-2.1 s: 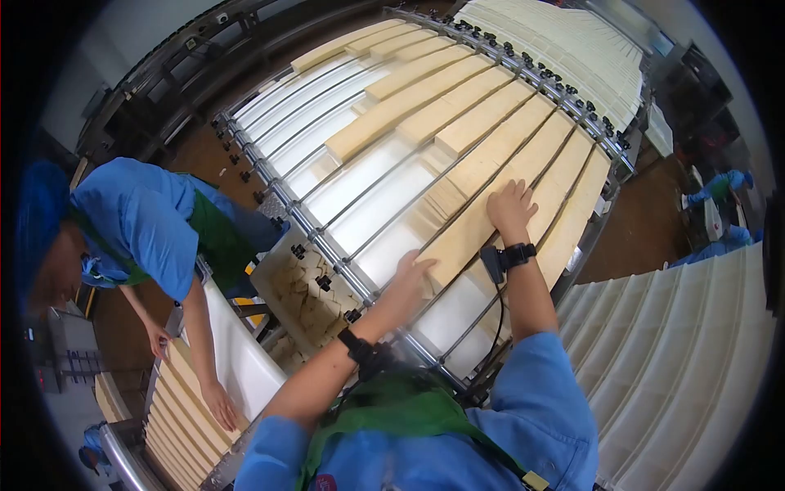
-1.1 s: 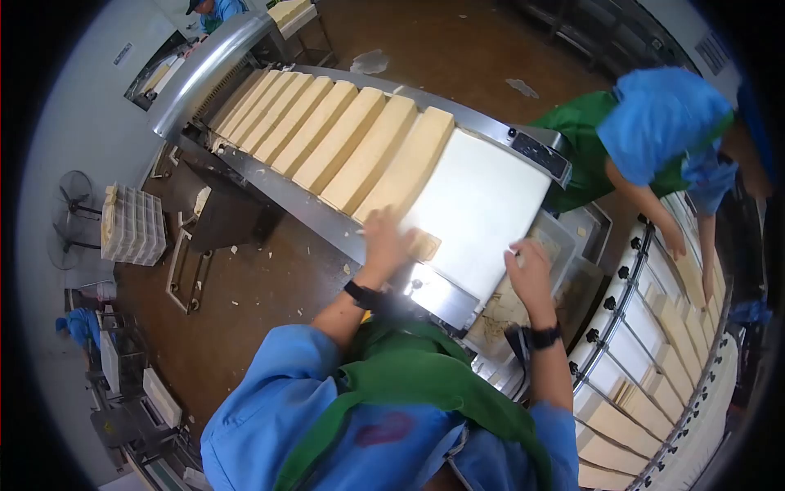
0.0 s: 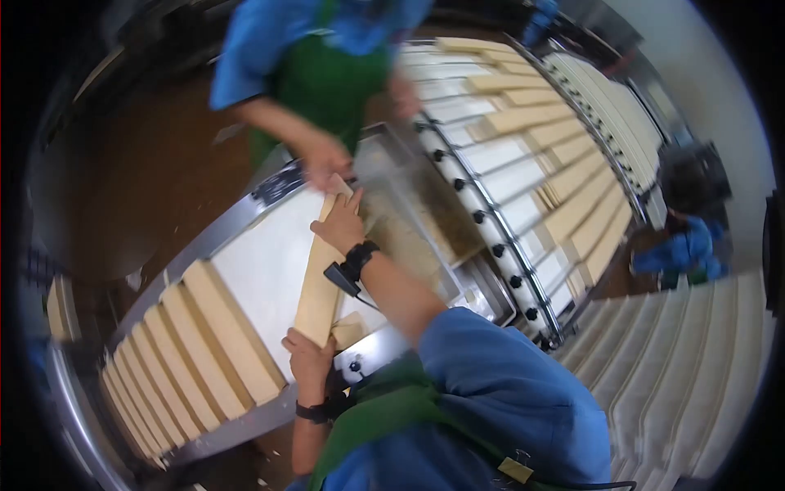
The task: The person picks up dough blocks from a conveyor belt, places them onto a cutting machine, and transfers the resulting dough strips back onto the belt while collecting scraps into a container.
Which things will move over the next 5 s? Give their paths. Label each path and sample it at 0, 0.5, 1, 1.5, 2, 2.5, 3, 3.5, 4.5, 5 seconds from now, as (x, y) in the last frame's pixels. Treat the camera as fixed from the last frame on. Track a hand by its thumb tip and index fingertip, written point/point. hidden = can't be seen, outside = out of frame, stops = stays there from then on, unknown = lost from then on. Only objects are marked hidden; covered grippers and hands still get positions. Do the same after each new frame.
long pale dough block: (323, 273) (471, 196) (486, 186) (494, 183) (534, 166) stops
long pale dough block: (211, 350) (211, 350) (211, 350) (211, 350) (211, 350) (245, 320) (255, 327) (345, 261) (500, 152) (517, 146)
small dough scrap: hidden hidden hidden (504, 184) (425, 239) hidden hidden hidden hidden hidden
left hand: (335, 344)/(298, 331) (463, 229)/(450, 191) (493, 199)/(493, 173) (503, 189)/(503, 169) (404, 245)/(383, 225) (294, 373)/(255, 393) (297, 370)/(268, 378) (347, 324)/(312, 310) (483, 159)/(480, 137) (428, 217)/(413, 199)
right hand: (316, 226)/(344, 196) (522, 158)/(534, 165) (541, 155)/(542, 163) (543, 155)/(551, 153) (474, 182)/(474, 166) (294, 279)/(285, 247) (207, 287)/(205, 261) (352, 209)/(379, 183) (510, 146)/(525, 142) (484, 171)/(486, 154)

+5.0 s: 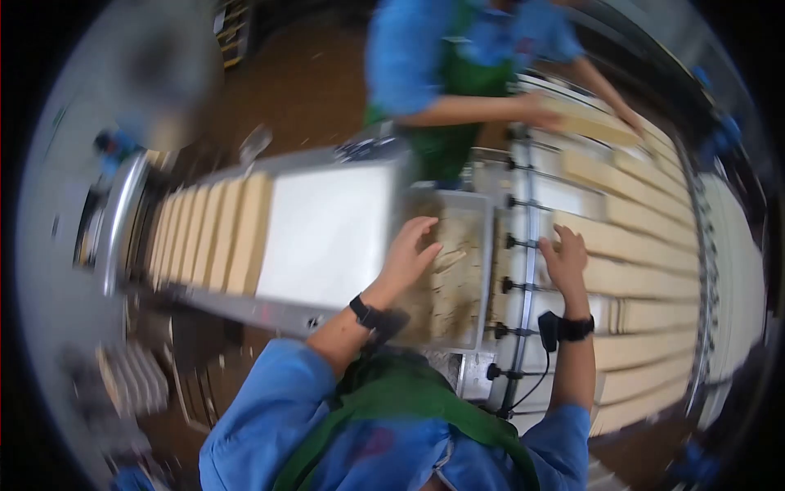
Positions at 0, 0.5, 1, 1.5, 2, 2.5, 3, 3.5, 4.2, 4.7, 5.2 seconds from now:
long pale dough block: (251, 233) (270, 227) (287, 233) (324, 240) (439, 271) (540, 303) (562, 307) (601, 318) (604, 319) (617, 318) (596, 319)
long pale dough block: hidden hidden hidden (237, 234) (237, 234) (237, 234) (237, 234) (237, 234) (237, 234) (270, 227) (275, 230)
small dough scrap: hidden hidden hidden hidden hidden hidden (523, 316) (507, 298) hidden hidden hidden
left hand: (436, 246)/(433, 221) (260, 280)/(230, 280) (260, 275)/(238, 273) (283, 277)/(265, 260) (366, 297)/(358, 256) (493, 329)/(516, 289) (525, 333)/(545, 302) (490, 301)/(512, 274) (310, 279)/(314, 265) (261, 283)/(241, 274) (265, 289)/(243, 277)
right hand: (541, 242)/(557, 226) (362, 225)/(374, 231) (257, 197)/(264, 175) (318, 189)/(344, 170) (491, 255)/(528, 269) (608, 307)/(609, 315) (619, 313)/(626, 316) (541, 319)/(543, 307) (525, 298)/(546, 286) (538, 294)/(565, 296) (281, 208)/(293, 184)

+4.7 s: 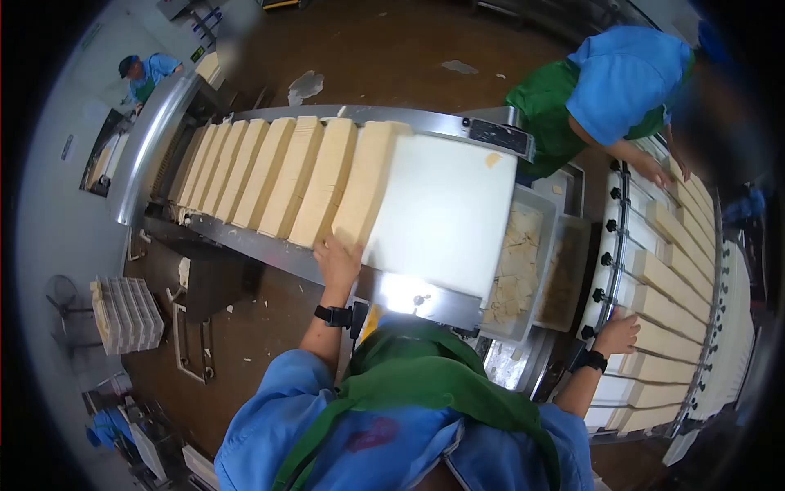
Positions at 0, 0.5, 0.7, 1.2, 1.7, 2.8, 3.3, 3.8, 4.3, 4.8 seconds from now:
long pale dough block: (660, 340) (644, 337) (644, 337) (644, 337) (644, 337) (644, 337) (644, 337) (644, 337) (644, 337) hidden
long pale dough block: (365, 182) (374, 187) (373, 202) (450, 223) (586, 393) (603, 434) (630, 443) (623, 439) (628, 433) hidden
small dough scrap: hidden hidden hidden hidden hidden hidden (579, 439) (565, 323) hidden hidden
left hand: (360, 245)/(333, 231) (366, 254)/(332, 233) (367, 257)/(335, 236) (413, 264)/(399, 231) (543, 387)/(565, 388) (564, 443)/(560, 434) (575, 441)/(579, 435) (548, 330)/(568, 310) (493, 239)/(488, 229) outside/(525, 459)
right hand: (616, 307)/(635, 314) (395, 165)/(414, 143) (366, 143)/(383, 123) (482, 180)/(519, 175) (624, 401)/(618, 410) (622, 422)/(628, 424) (598, 433)/(609, 429) (568, 434)/(570, 425) (584, 422)/(587, 415) outside

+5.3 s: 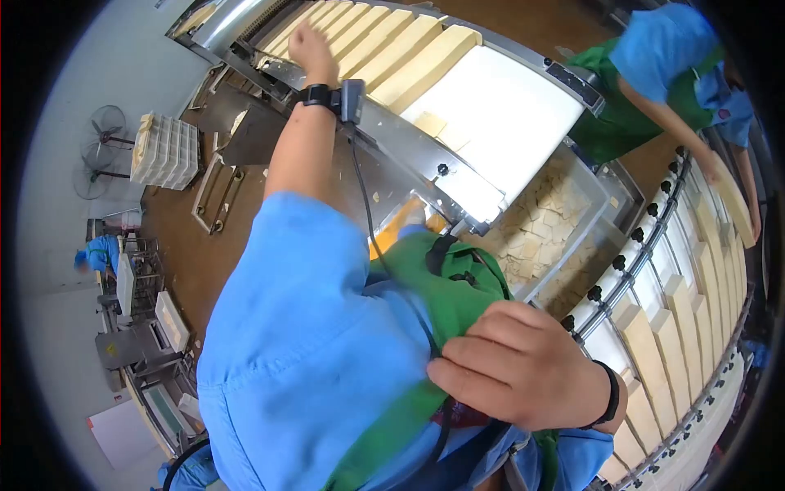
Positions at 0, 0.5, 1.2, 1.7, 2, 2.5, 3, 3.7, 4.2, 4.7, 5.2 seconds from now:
long pale dough block: (427, 68) (427, 68) (423, 42) (433, 51) (469, 60) (594, 185) (592, 388) (593, 391) (615, 413) stops
long pale dough block: hidden hidden (401, 63) (401, 63) (401, 63) (401, 63) (401, 63) (401, 63) (401, 63) (440, 85) (446, 85)
small dough scrap: hidden hidden hidden hidden hidden hidden hidden (577, 371) (579, 200) hidden hidden
left hand: (302, 28)/(312, 31) (335, 134)/(336, 130) (419, 117)/(388, 94) (425, 118)/(405, 98) (431, 121)/(422, 97) (515, 170)/(535, 135) (553, 356)/(584, 364) (563, 367)/(569, 377) (570, 208)/(579, 189) (410, 114)/(382, 90) (405, 96)/(386, 76)
right hand: (471, 385)/(446, 363) (454, 327)/(432, 265) (487, 106)/(508, 95) (463, 40)/(484, 34) (507, 60)/(538, 59) (630, 226)/(647, 263) (612, 398)/(606, 414) (615, 397)/(618, 418) (628, 303)/(648, 303) (511, 118)/(536, 113) (442, 49)/(463, 54)

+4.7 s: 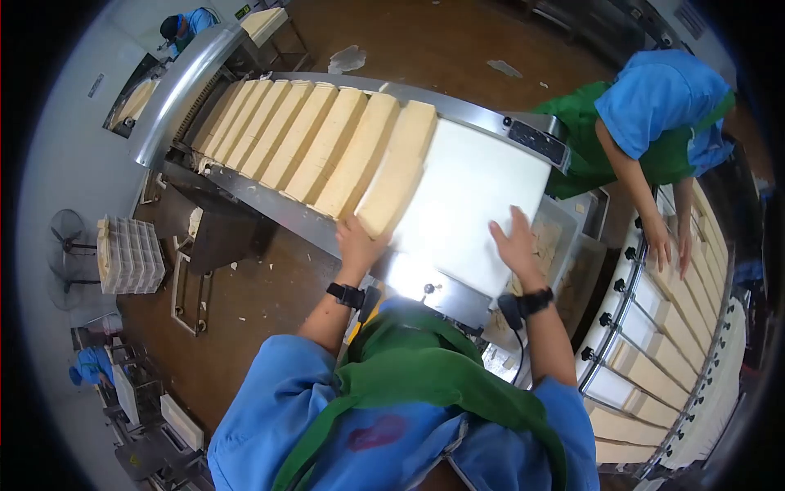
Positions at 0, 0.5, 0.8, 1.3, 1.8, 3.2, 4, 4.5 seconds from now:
long pale dough block: (399, 169) (408, 173) (403, 180) (451, 207) (566, 300) (613, 395) (635, 387) (635, 387)
long pale dough block: (328, 145) (328, 145) (328, 145) (328, 145) (328, 145) (328, 145) (328, 145) (372, 161)
left hand: (387, 236)/(350, 213) (378, 220)/(350, 197) (383, 223)/(354, 195) (406, 240)/(396, 198) (521, 302)/(547, 264) (606, 375)/(620, 370) (406, 229)/(379, 205) (350, 218)/(323, 199)
right hand: (492, 226)/(514, 207) (401, 144)/(422, 141) (396, 117)/(415, 100) (476, 156)/(515, 149) (616, 308)/(633, 328) (622, 384)/(634, 390) (553, 294)/(579, 271) (400, 165)/(423, 144)

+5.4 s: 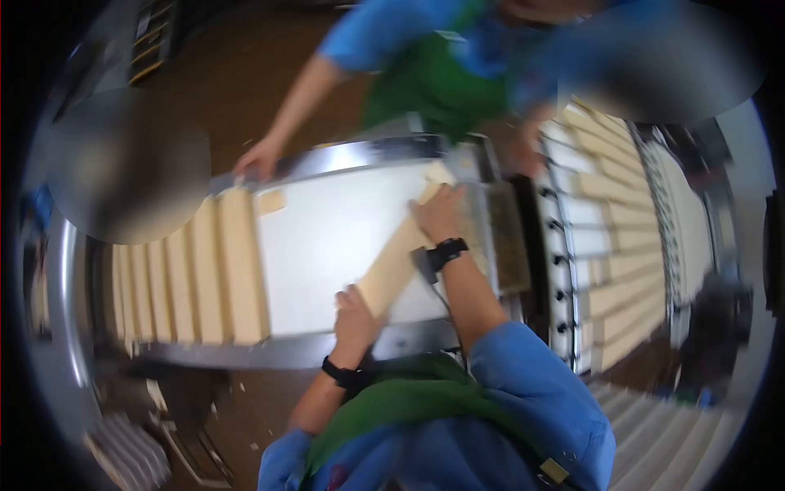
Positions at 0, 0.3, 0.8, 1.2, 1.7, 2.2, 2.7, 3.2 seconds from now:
long pale dough block: (399, 258) (509, 252) (586, 241) (611, 243) (606, 243) stops
left hand: (380, 314)/(352, 289) (469, 291)/(464, 255) (576, 257)/(585, 229) (581, 250)/(586, 230) (495, 306)/(497, 299) (480, 309)/(477, 307) (476, 309)/(473, 306) (474, 304)/(471, 300)
right hand: (412, 205)/(448, 188) (550, 226)/(572, 230) (609, 244)/(615, 245) (587, 244)/(601, 229) (578, 249)/(587, 238) (581, 251)/(586, 241) (582, 251)/(585, 242) (571, 244)/(572, 237)

